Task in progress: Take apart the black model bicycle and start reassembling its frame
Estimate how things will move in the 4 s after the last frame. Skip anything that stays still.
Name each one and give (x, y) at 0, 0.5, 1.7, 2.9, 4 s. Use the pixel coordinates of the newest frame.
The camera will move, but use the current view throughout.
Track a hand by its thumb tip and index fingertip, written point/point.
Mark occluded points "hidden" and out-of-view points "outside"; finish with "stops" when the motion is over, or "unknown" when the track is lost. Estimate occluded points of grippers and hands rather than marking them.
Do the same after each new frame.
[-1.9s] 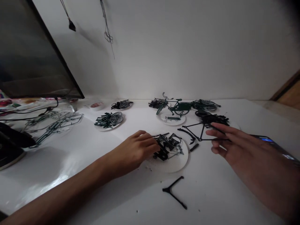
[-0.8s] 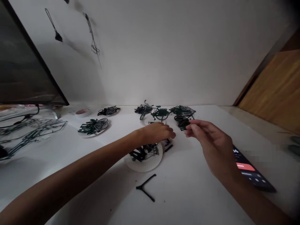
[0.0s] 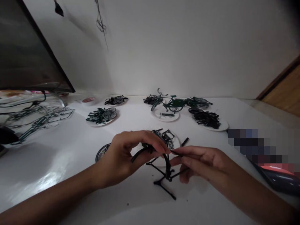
curved black fender: (151, 149) (157, 149) (156, 153) (157, 150) hidden
left hand: (161, 154)/(166, 154) (167, 156)/(168, 153) (162, 155)/(166, 155) (165, 158)/(169, 150) (148, 136)/(151, 135)
right hand: (180, 156)/(171, 152) (185, 152)/(178, 152) stops

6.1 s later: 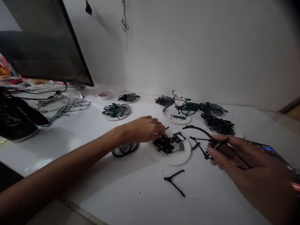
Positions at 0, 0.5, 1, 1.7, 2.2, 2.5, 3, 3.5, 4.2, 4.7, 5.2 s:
black model bicycle frame: (219, 149) (218, 149) (216, 151) (213, 154) (195, 167) (195, 169) (193, 172) (192, 178) (191, 182) (192, 187) (195, 191)
curved black fender: (201, 129) (197, 130) (194, 134) (192, 138) (169, 152) (174, 153) (174, 160) (170, 164) (169, 168) (181, 173) hidden
small silver rear rack: hidden hidden hidden (154, 121) (181, 160) (180, 154) (177, 154) (184, 163) (184, 167) hidden hidden
left hand: (162, 135)/(165, 133) (160, 133)/(169, 136) (162, 137)/(168, 137) (159, 122)/(161, 120) (183, 170)/(180, 153) (183, 160)/(177, 151) (180, 159)/(179, 153) (172, 153)/(181, 159) (172, 157)/(181, 164) (181, 164)/(181, 169) (177, 164)/(181, 169)
right hand: (206, 148)/(213, 138) (205, 149)/(208, 141) (201, 150)/(204, 143) (201, 153)/(202, 146) (187, 166)/(183, 161) (187, 167)/(183, 164) (186, 172)/(183, 171) (186, 178)/(179, 170) (186, 181)/(179, 169) (185, 182)/(180, 176) (185, 174)/(188, 185)

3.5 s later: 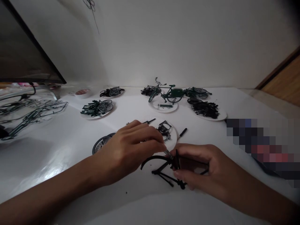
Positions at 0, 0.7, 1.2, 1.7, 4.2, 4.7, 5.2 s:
black model bicycle frame: (178, 167) (178, 171) (178, 177) (180, 181) (204, 184) (201, 187) (185, 182)
curved black fender: (155, 157) (155, 161) (168, 164) hidden (181, 170) (181, 171) (167, 168)
small silver rear rack: (168, 154) (168, 159) hidden hidden (184, 166) (185, 168) (171, 163)
left hand: (155, 145)/(164, 151) (155, 150)/(165, 155) (162, 157)/(165, 161) (159, 157)/(166, 160) (166, 175)/(164, 165) (154, 143)/(153, 144) (150, 175)/(146, 179)
right hand: (171, 169)/(165, 161) (172, 172)/(166, 160) (171, 174)/(166, 167) (170, 165)/(174, 175) (210, 187)/(198, 174) (222, 206)/(199, 180) unknown

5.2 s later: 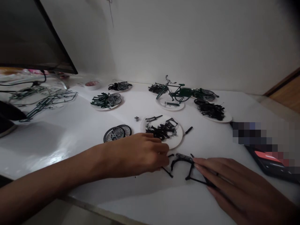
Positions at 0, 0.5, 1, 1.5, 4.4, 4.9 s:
black model bicycle frame: (190, 174) (177, 168) (176, 169) (181, 166) (187, 165) (187, 165)
curved black fender: (173, 160) (159, 156) (157, 156) (164, 156) (173, 158) (173, 158)
small silver rear rack: (178, 156) (164, 151) (160, 151) (166, 154) (169, 155) (169, 155)
black Y-shaped frame stay: (166, 169) (140, 158) (143, 161) (138, 151) (141, 149) (141, 149)
spoked model bicycle wheel: (114, 136) (114, 136) (114, 136) hidden (175, 177) (175, 178)
left hand: (159, 164)/(154, 167) (131, 156)/(130, 159) (152, 174)/(146, 162) (154, 168)/(146, 156) (174, 196)/(166, 196) (175, 191)/(164, 195)

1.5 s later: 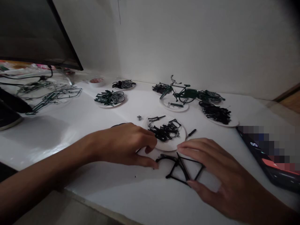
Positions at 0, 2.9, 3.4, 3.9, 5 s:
black model bicycle frame: (183, 169) (189, 168) stops
curved black fender: (166, 157) (175, 160) stops
left hand: (155, 168)/(147, 155) (174, 199)/(166, 198) (176, 195)/(164, 197) (176, 194)/(164, 188) (170, 197)/(174, 176)

